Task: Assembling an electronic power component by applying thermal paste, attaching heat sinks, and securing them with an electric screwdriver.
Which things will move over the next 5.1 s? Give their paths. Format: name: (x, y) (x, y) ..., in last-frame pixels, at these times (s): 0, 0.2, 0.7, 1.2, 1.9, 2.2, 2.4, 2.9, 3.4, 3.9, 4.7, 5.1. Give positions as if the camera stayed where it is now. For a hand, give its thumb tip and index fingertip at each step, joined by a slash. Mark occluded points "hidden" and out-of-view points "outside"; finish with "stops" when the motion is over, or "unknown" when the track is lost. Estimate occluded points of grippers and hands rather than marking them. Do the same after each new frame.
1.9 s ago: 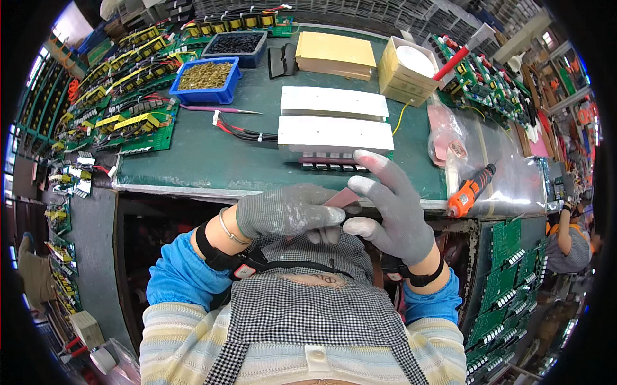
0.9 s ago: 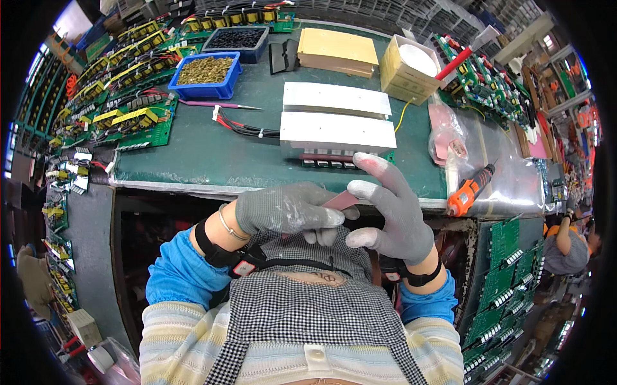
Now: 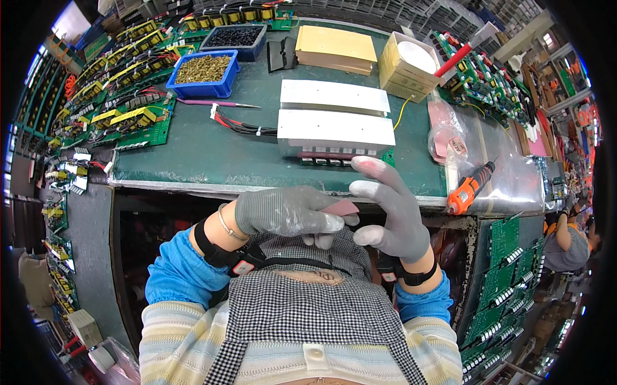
pink thermal pad strip: (339, 209) (340, 208) (342, 212) (345, 212) (349, 193) (336, 172) (336, 157) (340, 148) (335, 148) stops
pink thermal pad strip: hidden hidden hidden hidden (310, 174) (286, 177) (293, 167) (301, 160) (267, 148) (264, 134) (264, 134) (261, 128)
left hand: (342, 222)/(344, 227) (345, 221)/(338, 232) (345, 226)/(340, 231) (347, 226)/(342, 233) (327, 196)/(335, 189) (306, 173)/(299, 166) (305, 159)/(291, 152) (312, 149)/(289, 147) (300, 149)/(269, 146) (302, 143)/(276, 133) (303, 147)/(281, 130) (299, 140)/(279, 129)
right hand: (351, 248)/(355, 188) (350, 254)/(351, 189) (355, 253)/(349, 193) (346, 247)/(347, 195) (378, 188)/(385, 178) (362, 174)/(374, 169) (359, 163)/(375, 161) (364, 148)/(383, 154) (367, 147)/(394, 159) (371, 148)/(397, 159) (370, 150)/(397, 156) (369, 144)/(395, 153)

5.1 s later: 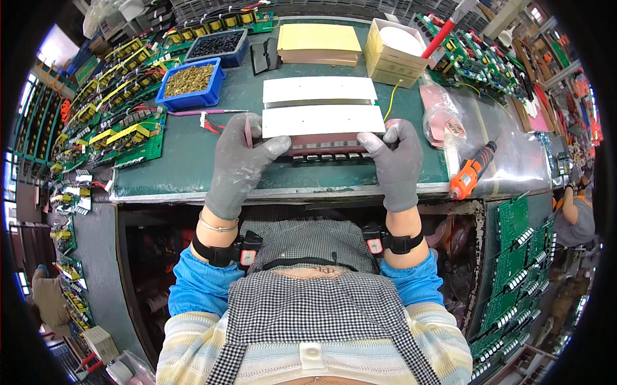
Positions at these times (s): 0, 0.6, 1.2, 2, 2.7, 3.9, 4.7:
pink thermal pad strip: (249, 132) (259, 134) (270, 139) (282, 139) (317, 67) hidden hidden
left hand: (287, 139)/(267, 130) (291, 146)/(261, 129) (282, 152)/(263, 131) (290, 158)/(273, 130) (276, 73)/(281, 71) (279, 92)/(282, 76) (286, 104)/(286, 92)
right hand: (360, 136)/(388, 142) (308, 142)/(372, 93) (301, 149)/(359, 94) (309, 129)/(305, 84) (363, 62)/(358, 61) (368, 97)/(356, 55) (362, 108)/(355, 62)

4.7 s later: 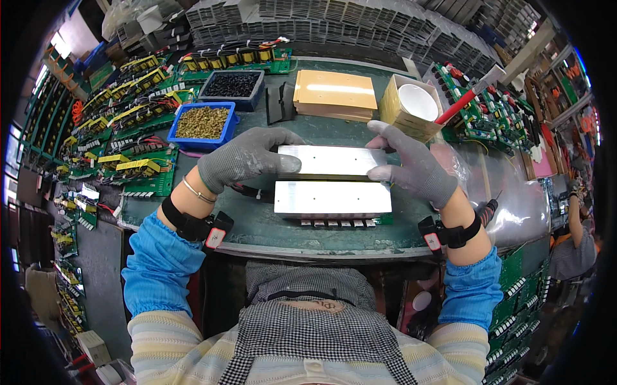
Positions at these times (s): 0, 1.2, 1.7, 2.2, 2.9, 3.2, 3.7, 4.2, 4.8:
yellow insulating sheet with holes: (335, 90) (335, 90) (335, 90) (340, 89) (300, 61) (264, 79) (349, 174) (338, 180) (333, 178)
left hand: (299, 167)/(300, 149) (299, 165)/(297, 141) (291, 108)/(291, 59) (310, 111)/(317, 70) (268, 92)/(276, 41) (227, 113)/(233, 63) (305, 219)/(310, 131) (289, 166)/(277, 136) (283, 166)/(280, 140)
right hand: (372, 174)/(371, 124) (372, 173)/(368, 129) (381, 162)/(381, 116) (393, 206)/(396, 152) (395, 217)/(395, 176) (399, 225)/(400, 184) (406, 164)/(407, 142) (386, 185)/(386, 167) (384, 185)/(384, 166)

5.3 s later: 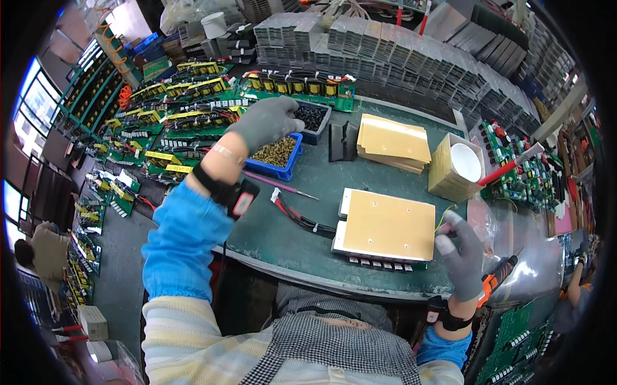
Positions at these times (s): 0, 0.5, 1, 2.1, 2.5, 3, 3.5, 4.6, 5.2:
handful of black screws: hidden (309, 118) (290, 107) (321, 223) (304, 219) (297, 215) hidden hidden (333, 208)
left hand: (300, 128)/(293, 110) (310, 123)/(309, 116) (284, 101)/(290, 99) (308, 208)/(321, 212) (296, 200)/(310, 206) (291, 197)/(307, 198) (330, 204)/(342, 208) (315, 191)/(330, 191) (324, 190)/(338, 207)
right hand: (439, 241)/(445, 216) (451, 256)/(461, 231) (452, 257)/(459, 226) (376, 202)/(370, 173) (383, 187)/(383, 171) (427, 190)/(428, 175) (414, 205)/(414, 190) (411, 207)/(408, 195) (349, 217)/(341, 199)

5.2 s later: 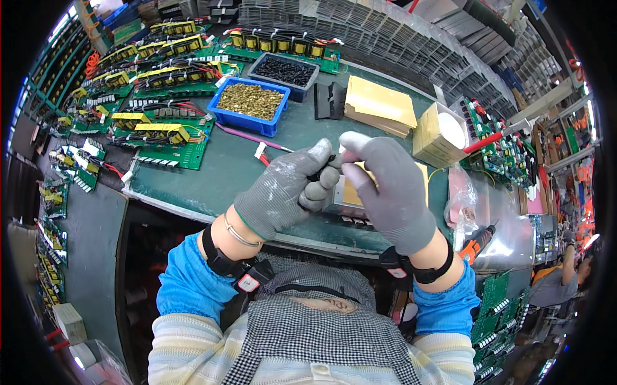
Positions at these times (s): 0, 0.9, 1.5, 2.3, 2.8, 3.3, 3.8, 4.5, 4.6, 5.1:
handful of black screws: (330, 162) (303, 169) (308, 176) (304, 172) (306, 172) (300, 176) (304, 175) (307, 184) (308, 186) (311, 195)
left hand: (320, 141)/(335, 160) (302, 151)/(323, 148) (306, 154)/(324, 151) (302, 153)/(318, 148) (301, 154)/(318, 157) (295, 153)/(313, 159) (299, 158)/(314, 162) (318, 176)/(323, 200) (319, 182)/(326, 208) (289, 175)/(345, 172)
right hand: (352, 169)/(346, 149) (377, 153)/(374, 135) (372, 150)/(371, 140) (375, 148)/(379, 142) (379, 151)/(383, 148) (376, 146)/(382, 144) (375, 152)/(384, 151) (331, 197)/(330, 173) stops

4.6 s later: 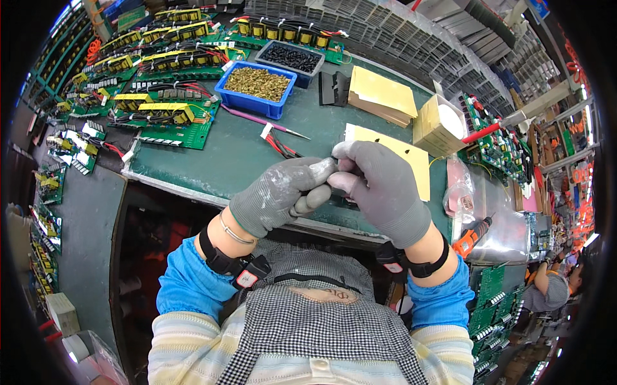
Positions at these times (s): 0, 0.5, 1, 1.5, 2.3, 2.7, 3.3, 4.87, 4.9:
small black screw: hidden hidden hidden hidden (382, 164) (371, 172) (370, 176) (357, 171) (357, 171)
left hand: (326, 161)/(332, 186) (300, 148)/(351, 151) (303, 129)/(322, 156) (326, 128)/(337, 159) (303, 30)/(315, 35) (335, 204)/(337, 104) (339, 199)/(335, 109) (340, 199)/(332, 117) (342, 199)/(334, 117)
right hand: (338, 177)/(339, 151) (339, 173)/(337, 150) (338, 163)/(338, 144) (338, 172)/(330, 155) (394, 167)/(395, 157) (380, 172)/(375, 161) (376, 175)/(375, 167) (400, 183)/(405, 179) (401, 183)/(405, 179)

